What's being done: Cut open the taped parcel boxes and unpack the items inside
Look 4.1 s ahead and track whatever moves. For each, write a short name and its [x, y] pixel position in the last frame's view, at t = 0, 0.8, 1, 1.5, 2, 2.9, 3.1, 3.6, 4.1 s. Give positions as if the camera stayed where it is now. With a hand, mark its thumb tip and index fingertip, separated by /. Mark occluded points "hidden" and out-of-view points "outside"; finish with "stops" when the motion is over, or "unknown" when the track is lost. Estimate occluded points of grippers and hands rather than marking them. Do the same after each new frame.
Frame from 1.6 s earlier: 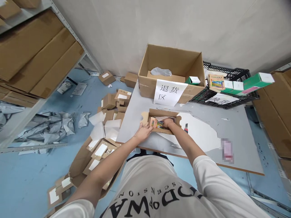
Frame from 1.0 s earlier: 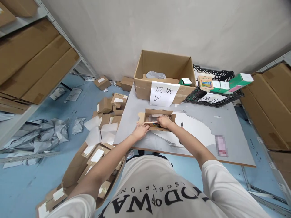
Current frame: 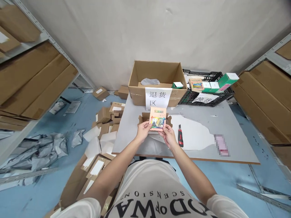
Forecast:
small peach picture book: [157, 119] [158, 120] [161, 121] [169, 123] [172, 121] [174, 120] [184, 111] [200, 81] [198, 81]
left hand: [154, 125]/[154, 122] [163, 128]/[164, 127] [159, 126]/[161, 125] [163, 127]/[166, 126] [170, 131]/[164, 122] [169, 123]/[169, 120] [165, 125]/[163, 120] [157, 129]/[156, 125] [156, 129]/[155, 125]
right hand: [163, 127]/[164, 126] [162, 137]/[159, 130] [164, 139]/[163, 129] [177, 131]/[173, 126] [177, 131]/[175, 125] [181, 125]/[177, 123] [189, 116]/[187, 114] [204, 86]/[203, 84] [198, 85]/[202, 84]

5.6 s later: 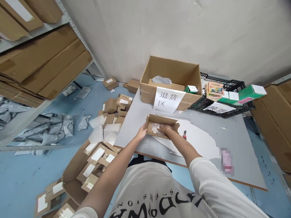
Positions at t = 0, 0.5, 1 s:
left hand: [148, 130]/[148, 124] [146, 130]/[148, 126] [146, 123]/[145, 120]

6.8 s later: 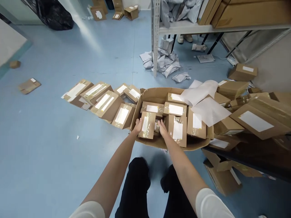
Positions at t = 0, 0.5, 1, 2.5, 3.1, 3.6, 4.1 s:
taped cardboard parcel with white labels: [147, 125] [147, 124] [163, 112] hidden hidden hidden hidden
right hand: [159, 121]/[161, 119] [157, 123]/[153, 122] [187, 111]/[179, 110] unknown

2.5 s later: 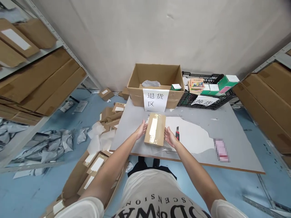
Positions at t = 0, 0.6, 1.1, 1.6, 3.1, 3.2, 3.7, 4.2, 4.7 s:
left hand: [143, 120]/[150, 124] [143, 109]/[148, 113] [148, 107]/[154, 113] [132, 116]/[141, 120] [135, 121]/[142, 124] [136, 120]/[142, 125] [136, 121]/[143, 126] unknown
right hand: [168, 127]/[161, 126] [170, 136]/[167, 133] [170, 146]/[160, 141] [177, 120]/[167, 123] [168, 123]/[167, 130] [167, 123]/[167, 130] [165, 124]/[166, 131] [169, 135]/[169, 132] [162, 143]/[165, 136]

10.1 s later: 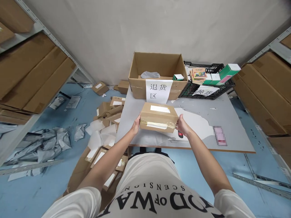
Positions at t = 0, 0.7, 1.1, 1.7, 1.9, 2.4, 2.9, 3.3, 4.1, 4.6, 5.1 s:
red and black utility knife: [181, 133] [181, 133] [181, 133] [181, 122] [181, 120] [184, 116] [186, 114] [162, 105] [141, 103] [143, 102] [147, 102]
left hand: [136, 119]/[145, 114] [138, 113]/[145, 111] unknown
right hand: [182, 115]/[170, 117] [177, 118]/[169, 116] [175, 118]/[169, 116] [177, 131]/[182, 126] [177, 129]/[181, 125] [183, 124]/[183, 121] [182, 121]/[181, 117] [164, 118]/[161, 113] [155, 112]/[149, 112] [155, 112]/[149, 112] [159, 112]/[152, 111]

